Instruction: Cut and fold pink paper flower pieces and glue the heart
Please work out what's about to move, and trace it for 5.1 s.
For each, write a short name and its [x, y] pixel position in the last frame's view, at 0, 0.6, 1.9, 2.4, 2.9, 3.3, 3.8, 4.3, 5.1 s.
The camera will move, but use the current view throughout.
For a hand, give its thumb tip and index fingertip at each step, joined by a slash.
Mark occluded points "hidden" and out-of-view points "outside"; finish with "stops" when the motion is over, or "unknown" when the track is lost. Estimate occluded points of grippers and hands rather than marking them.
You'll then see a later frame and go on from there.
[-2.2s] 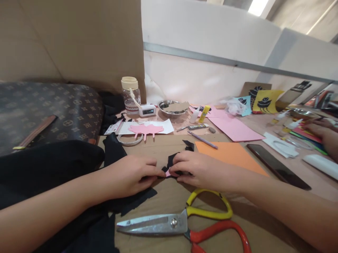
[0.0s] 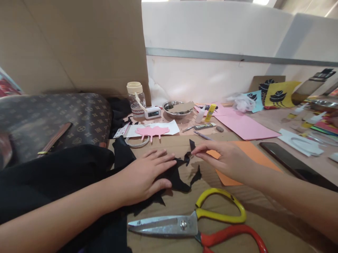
small pink paper cutout: [193, 154] [191, 157] [182, 148] [173, 160] [169, 159] stops
jagged black fabric piece: [173, 176] [178, 163] [178, 175] stops
white glue bottle with yellow label: [200, 115] [200, 115] [200, 115] [200, 115] [205, 111] [184, 143] [183, 150] [182, 156] [213, 137]
small white glue cap with ring: hidden hidden hidden hidden hidden [193, 125] [172, 138] [169, 143] [154, 145]
left hand: [172, 182]/[177, 164] [186, 211]/[193, 191] [178, 146]/[175, 154] [166, 156]/[166, 160] [168, 140]/[167, 141] [182, 156]/[181, 139] [179, 156]/[177, 155] [169, 143]/[170, 145] [157, 125]/[150, 140]
right hand: [199, 153]/[193, 154] [198, 154]/[194, 155] [189, 141]/[189, 141] [203, 107]/[205, 104] [200, 109]/[202, 110] [188, 132]/[188, 134] [178, 157]/[170, 142] [177, 166]/[172, 160] [206, 142]/[201, 136]

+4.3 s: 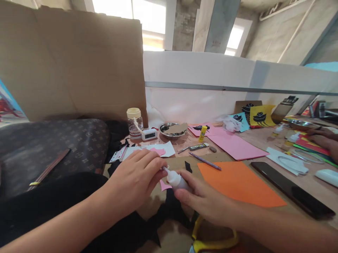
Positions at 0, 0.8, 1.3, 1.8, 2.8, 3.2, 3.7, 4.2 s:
small pink paper cutout: [164, 186] [164, 186] [164, 186] [164, 184] [163, 181] [162, 183] [166, 178] [172, 172]
jagged black fabric piece: [171, 207] [171, 207] [171, 207] [171, 207] [171, 207] [185, 193] [183, 198] [183, 198]
white glue bottle with yellow label: [177, 181] [204, 160] [197, 188] [197, 182] [199, 181] [195, 162] [185, 144] [186, 153]
small white glue cap with ring: [164, 169] [150, 170] [144, 170] hidden hidden [142, 173] stops
left hand: [164, 170]/[165, 171] [153, 152]/[147, 166] [137, 174]/[139, 175] unknown
right hand: [172, 193]/[168, 186] [198, 165]/[194, 160] [193, 202]/[189, 195] [193, 192]/[187, 184] [195, 190]/[192, 183] [193, 165]/[188, 159] [177, 145]/[181, 145] [182, 145]/[181, 152]

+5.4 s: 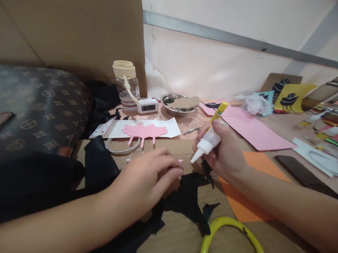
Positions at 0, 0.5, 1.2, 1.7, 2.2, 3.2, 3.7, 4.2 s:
white glue bottle with yellow label: [209, 143] [200, 138] [236, 206] [243, 214] [242, 200] [279, 182] outside [270, 166]
left hand: [180, 171]/[181, 173] [172, 139]/[174, 133] [205, 194]/[209, 193] [199, 203]/[199, 207] [190, 179]/[180, 206] unknown
right hand: [209, 117]/[199, 137] [207, 139]/[199, 132] [228, 224]/[216, 186] [236, 232]/[220, 195] [240, 215]/[226, 181] [292, 203]/[275, 171] unknown

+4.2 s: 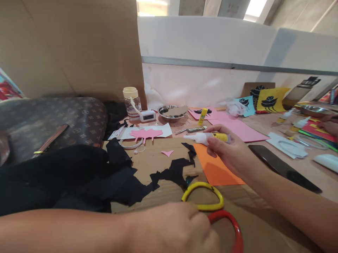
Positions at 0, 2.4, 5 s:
white glue bottle with yellow label: [210, 138] [177, 140] [177, 140]
left hand: outside [165, 172]/[170, 163] unknown
right hand: [206, 137]/[207, 133] [170, 137]/[172, 145] [167, 141]/[172, 146]

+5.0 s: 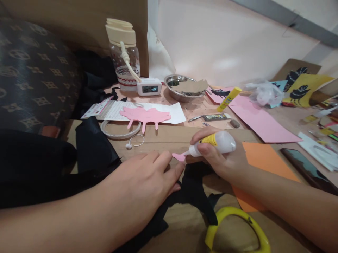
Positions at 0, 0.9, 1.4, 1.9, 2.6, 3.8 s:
white glue bottle with yellow label: [213, 144] [227, 137] [214, 140] [214, 142] [204, 137] [196, 140]
right hand: [194, 143]/[196, 149] [208, 130]/[204, 141] [195, 136]/[199, 145] [194, 141]/[197, 145] [185, 133]/[188, 142] [173, 141]/[179, 146]

